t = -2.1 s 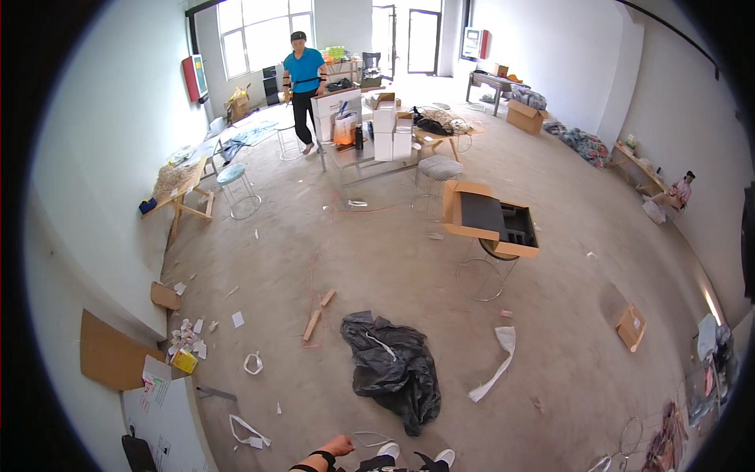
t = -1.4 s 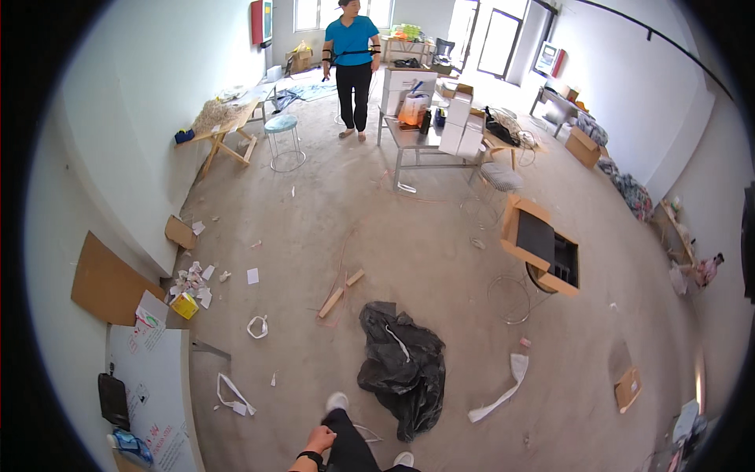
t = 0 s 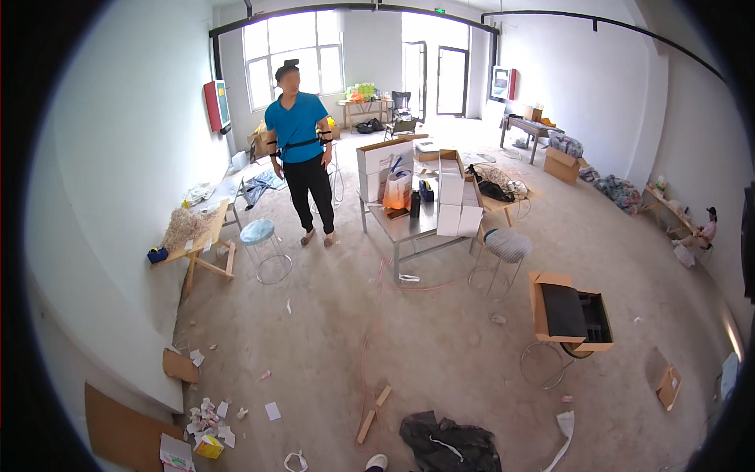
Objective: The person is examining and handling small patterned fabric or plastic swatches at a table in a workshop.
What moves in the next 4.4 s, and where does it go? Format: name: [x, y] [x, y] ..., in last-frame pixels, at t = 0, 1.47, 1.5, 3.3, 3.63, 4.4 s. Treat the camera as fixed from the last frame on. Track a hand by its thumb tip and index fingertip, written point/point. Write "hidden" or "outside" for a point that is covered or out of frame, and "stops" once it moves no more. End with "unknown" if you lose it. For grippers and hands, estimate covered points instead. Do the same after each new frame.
left hand: outside [338, 445]/[332, 444] [337, 445]/[330, 444] outside outside outside

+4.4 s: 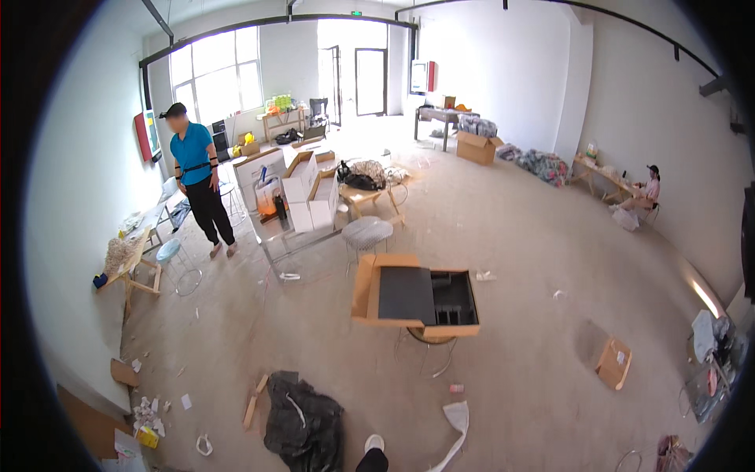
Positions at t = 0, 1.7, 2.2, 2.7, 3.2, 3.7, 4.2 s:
left hand: outside [252, 365]/[253, 370] [246, 331]/[248, 337] [265, 277]/[264, 281] [289, 235]/[290, 239] [292, 226]/[297, 233] [295, 228]/[303, 227]

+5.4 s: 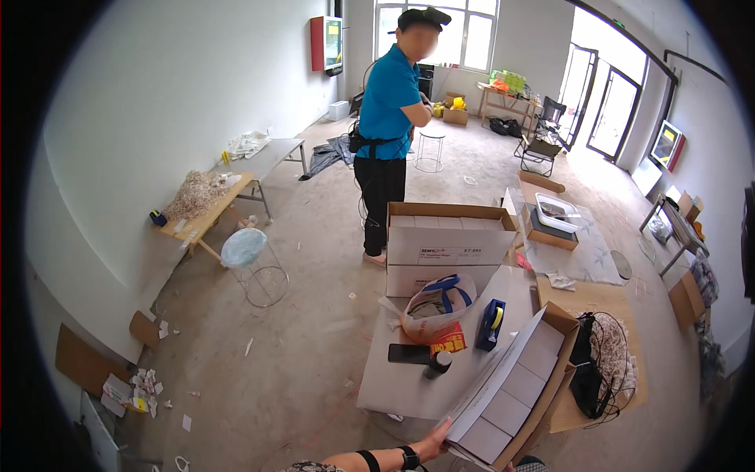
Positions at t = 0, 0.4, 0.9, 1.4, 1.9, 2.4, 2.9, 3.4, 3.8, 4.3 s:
left hand: [452, 420]/[458, 429] [450, 432]/[443, 440] outside unknown
right hand: [507, 469]/[510, 466] outside outside outside outside outside outside outside outside outside

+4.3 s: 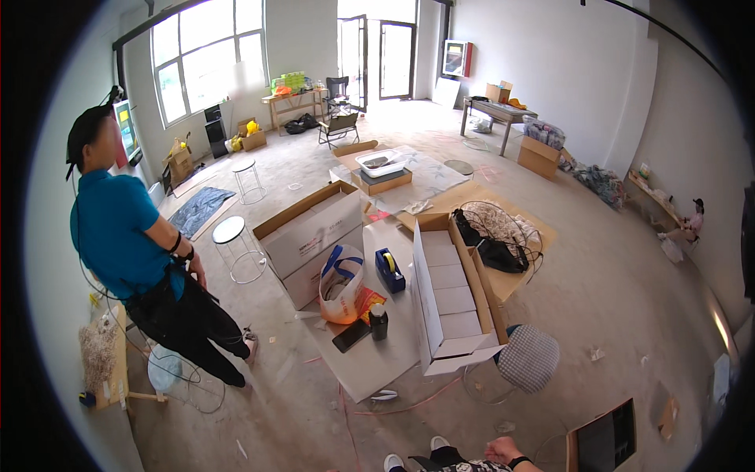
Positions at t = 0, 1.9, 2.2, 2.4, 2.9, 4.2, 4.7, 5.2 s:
left hand: outside/[344, 471] [450, 430]/[444, 433] [458, 441]/[448, 442] [464, 445]/[456, 444] [489, 412]/[483, 412] [494, 442]/[488, 443] outside outside
right hand: [488, 445]/[487, 447] outside outside outside outside [566, 447]/[561, 452] outside outside

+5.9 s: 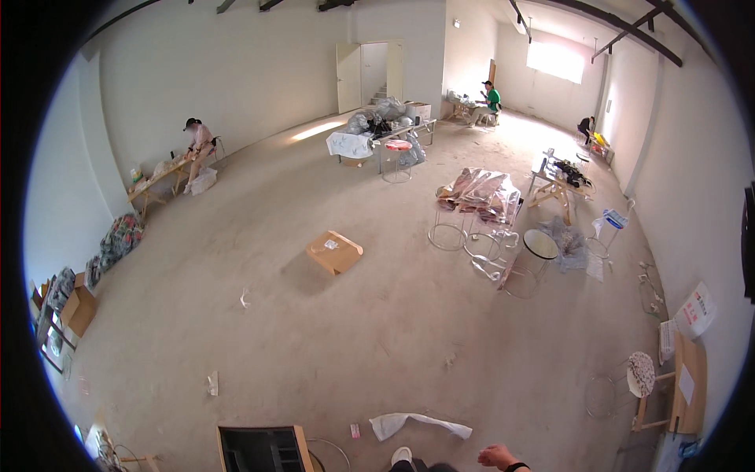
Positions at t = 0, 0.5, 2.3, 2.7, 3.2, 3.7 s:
left hand: outside/[343, 471] [374, 373]/[369, 370] [375, 181]/[374, 184] [373, 168]/[373, 171] [383, 160]/[382, 163] unknown
right hand: [481, 452]/[480, 455] [487, 381]/[488, 384] [418, 188]/[419, 188] [414, 177]/[414, 179] [413, 166]/[414, 166] [419, 155]/[418, 156]

